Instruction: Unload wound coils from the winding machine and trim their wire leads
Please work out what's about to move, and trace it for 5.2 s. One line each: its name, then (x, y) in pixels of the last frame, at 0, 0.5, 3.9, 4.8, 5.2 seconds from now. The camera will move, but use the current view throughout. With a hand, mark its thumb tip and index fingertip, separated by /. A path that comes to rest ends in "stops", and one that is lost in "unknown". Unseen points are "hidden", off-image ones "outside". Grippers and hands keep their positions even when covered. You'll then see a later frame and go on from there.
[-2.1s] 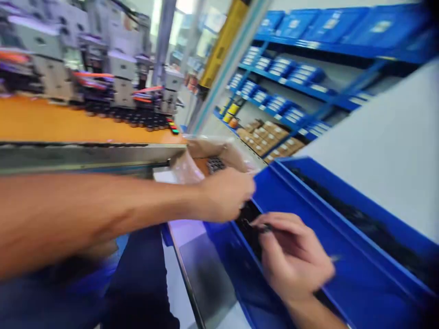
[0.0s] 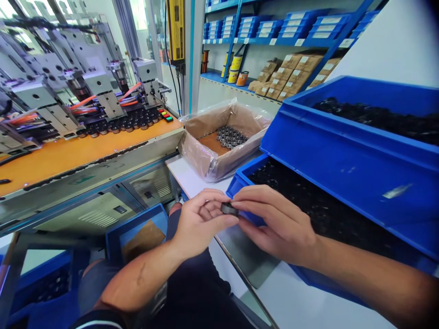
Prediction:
gray metal stator core: hidden hidden (225, 132) (209, 212) (214, 216)
left hand: (240, 224)/(231, 200) (228, 216)/(234, 199) (231, 128)/(225, 127) (217, 228)/(214, 202) (224, 237)/(220, 206)
right hand: (234, 215)/(231, 209) (237, 210)/(232, 206) (265, 187)/(263, 197) (222, 209)/(213, 208) (227, 211)/(217, 210)

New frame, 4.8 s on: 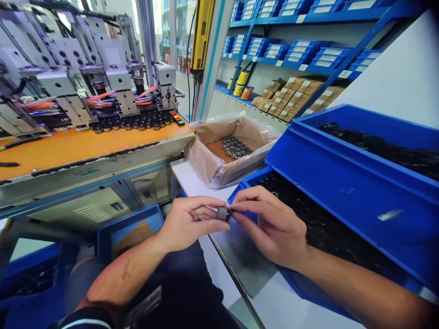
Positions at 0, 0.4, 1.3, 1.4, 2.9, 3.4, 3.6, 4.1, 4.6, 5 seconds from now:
gray metal stator core: (222, 214) (228, 218) (229, 215) (228, 214) (205, 212) (199, 205) (193, 203) (218, 213) (225, 215) (226, 219)
black plastic end cap: (229, 214) (234, 219) (235, 215) (234, 216) (206, 210) (195, 204) (189, 203) (213, 212) (220, 214) (221, 218)
left hand: (231, 230)/(226, 206) (238, 239)/(233, 209) (239, 238)/(232, 206) (239, 238)/(232, 205) (219, 224)/(212, 201) (213, 225)/(209, 201) (207, 221)/(201, 196) (230, 232)/(224, 206) (236, 237)/(229, 206) (241, 241)/(231, 210)
right hand: (236, 212)/(229, 210) (241, 215)/(233, 212) (239, 221)/(237, 213) (239, 220)/(236, 214) unknown

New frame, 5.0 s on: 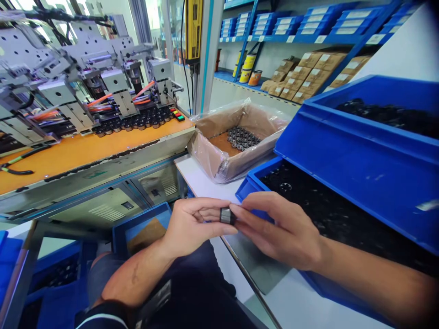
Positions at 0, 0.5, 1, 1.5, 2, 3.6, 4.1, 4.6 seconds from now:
black plastic end cap: (233, 218) (231, 217) (234, 208) (234, 211) (232, 205) hidden hidden hidden
left hand: (241, 239)/(231, 206) (238, 232)/(236, 215) (227, 217)/(235, 195) (238, 226)/(240, 208) (232, 219)/(232, 200) unknown
right hand: (238, 221)/(231, 212) (240, 220)/(232, 217) (241, 216)/(236, 208) (240, 218)/(235, 211) (238, 210)/(233, 206) unknown

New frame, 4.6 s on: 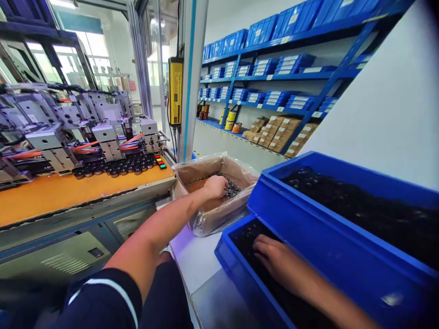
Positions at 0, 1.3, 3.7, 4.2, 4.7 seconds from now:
gray metal stator core: hidden (184, 308) (165, 300) (153, 286) (166, 296)
black plastic end cap: hidden (197, 320) (165, 298) (149, 283) (162, 294)
right hand: (258, 250)/(256, 260) (198, 324)/(195, 313) unknown

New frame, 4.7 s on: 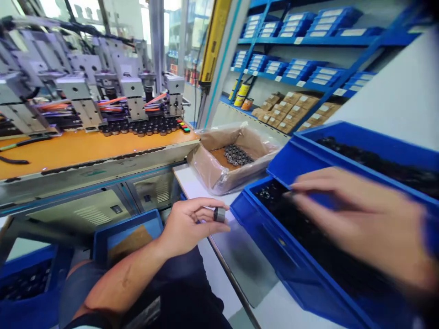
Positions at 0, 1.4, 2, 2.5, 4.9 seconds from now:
gray metal stator core: (220, 215) (250, 233) (252, 228) (253, 229) hidden
black plastic end cap: (289, 195) (253, 227) (252, 221) (254, 224) hidden
left hand: (234, 233)/(226, 208) (260, 250)/(258, 226) (245, 228)/(253, 214) (252, 237)/(257, 220) unknown
right hand: (277, 201)/(278, 202) (260, 235)/(257, 228) (258, 232)/(258, 223) (262, 234)/(261, 226) (287, 207)/(282, 211)

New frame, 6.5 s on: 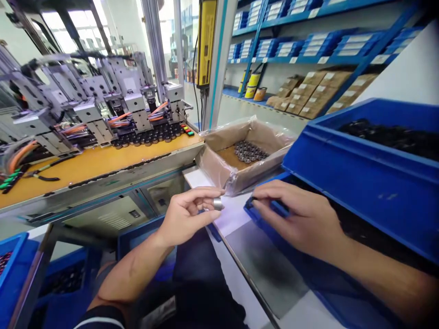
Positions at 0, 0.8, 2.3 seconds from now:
gray metal stator core: (217, 204) (238, 236) (237, 234)
black plastic end cap: (250, 201) (245, 239) (243, 235)
left hand: (224, 220)/(223, 198) (254, 262)/(245, 224) (252, 258)/(243, 224)
right hand: (259, 203)/(255, 202) (253, 241)/(245, 233) (250, 241)/(244, 232)

